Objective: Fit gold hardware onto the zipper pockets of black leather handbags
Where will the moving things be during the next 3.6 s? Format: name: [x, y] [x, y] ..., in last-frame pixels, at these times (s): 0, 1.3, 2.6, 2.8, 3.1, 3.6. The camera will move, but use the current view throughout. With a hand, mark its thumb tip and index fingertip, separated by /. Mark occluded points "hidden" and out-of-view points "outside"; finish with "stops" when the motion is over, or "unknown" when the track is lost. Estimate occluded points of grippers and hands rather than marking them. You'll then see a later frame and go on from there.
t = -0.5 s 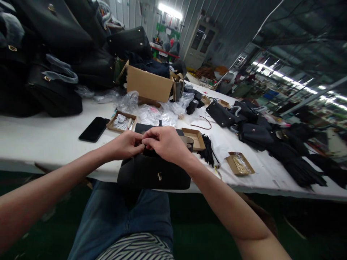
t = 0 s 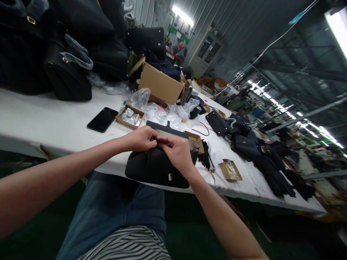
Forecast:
left hand: [154, 145]/[153, 147] [154, 143]/[154, 146] [151, 142]/[153, 147] [153, 142]/[153, 147] [154, 144]/[158, 147] [152, 157]/[147, 136]
right hand: [160, 144]/[154, 141] [161, 141]/[156, 142] [157, 144]/[156, 140] [159, 143]/[157, 140] [160, 144]/[159, 140] [157, 152]/[154, 152]

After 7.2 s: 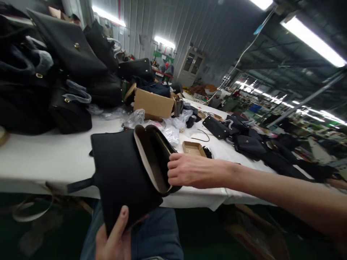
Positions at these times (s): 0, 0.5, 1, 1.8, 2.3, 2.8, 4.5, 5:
black leather handbag: [133, 173] [148, 177] [175, 182] [186, 209] [184, 202] [180, 203] hidden hidden
left hand: [130, 214]/[130, 194] [133, 187]/[133, 185] [201, 209]/[199, 226] [157, 177]/[157, 181] [147, 168]/[146, 181] [149, 168]/[148, 180] unknown
right hand: [173, 179]/[178, 186] [190, 175]/[176, 180] [166, 157]/[169, 154] [166, 172]/[161, 172] [167, 169]/[164, 172] [161, 171]/[157, 168] [191, 155]/[193, 154] [189, 152]/[192, 154]

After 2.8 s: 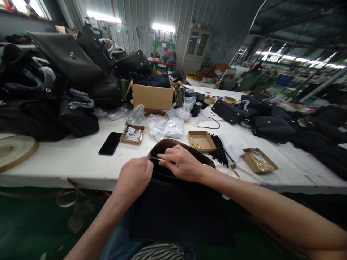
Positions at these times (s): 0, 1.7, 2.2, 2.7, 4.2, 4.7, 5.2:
black leather handbag: [181, 194] hidden hidden hidden [184, 196] [187, 175] [186, 184]
right hand: [159, 164]/[156, 161] [198, 145]/[200, 144] [196, 142]/[200, 144] [202, 135]/[203, 141] [158, 167]/[158, 169] [158, 174]/[155, 169] [159, 174]/[158, 170]

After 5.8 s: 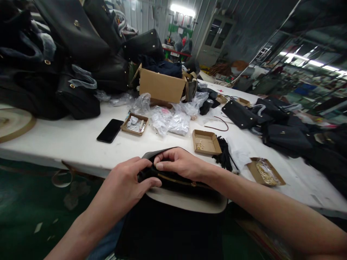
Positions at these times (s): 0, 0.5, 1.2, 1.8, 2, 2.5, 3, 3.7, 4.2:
black leather handbag: [176, 211] [170, 209] [168, 210] [169, 214] [168, 209] [163, 210] [161, 210] stops
left hand: [157, 177]/[155, 171] [153, 167]/[154, 171] [154, 170]/[157, 170] [146, 182]/[149, 168] [145, 172]/[152, 167] [149, 164]/[156, 160] [149, 163]/[158, 160] [149, 166]/[153, 166] [150, 165]/[152, 165]
right hand: [154, 168]/[156, 171] [155, 166]/[156, 167] [149, 169]/[147, 168] [153, 175]/[153, 176] [153, 175]/[152, 174] [156, 177]/[152, 181] [158, 166]/[151, 172] [158, 168]/[152, 170] [158, 166]/[152, 168]

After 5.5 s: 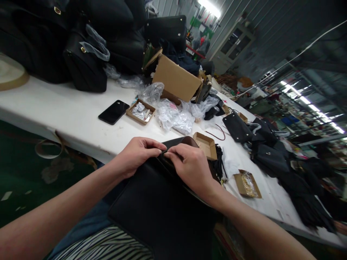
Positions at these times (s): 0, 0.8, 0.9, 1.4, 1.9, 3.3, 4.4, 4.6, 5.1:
black leather handbag: [165, 199] [164, 200] [163, 201] [161, 200] [162, 199] [167, 191] [165, 188] stops
left hand: [165, 152]/[166, 149] [162, 152]/[167, 146] [161, 153]/[167, 147] [158, 162]/[168, 148] [155, 153]/[167, 148] [157, 148]/[163, 150] [154, 149]/[161, 149] stops
right hand: [167, 152]/[167, 157] [167, 158]/[163, 153] [167, 158]/[163, 153] [164, 158]/[160, 153] [161, 157]/[161, 153] [163, 154]/[160, 150] [161, 152]/[158, 150] [161, 155]/[157, 150] [163, 154]/[159, 153]

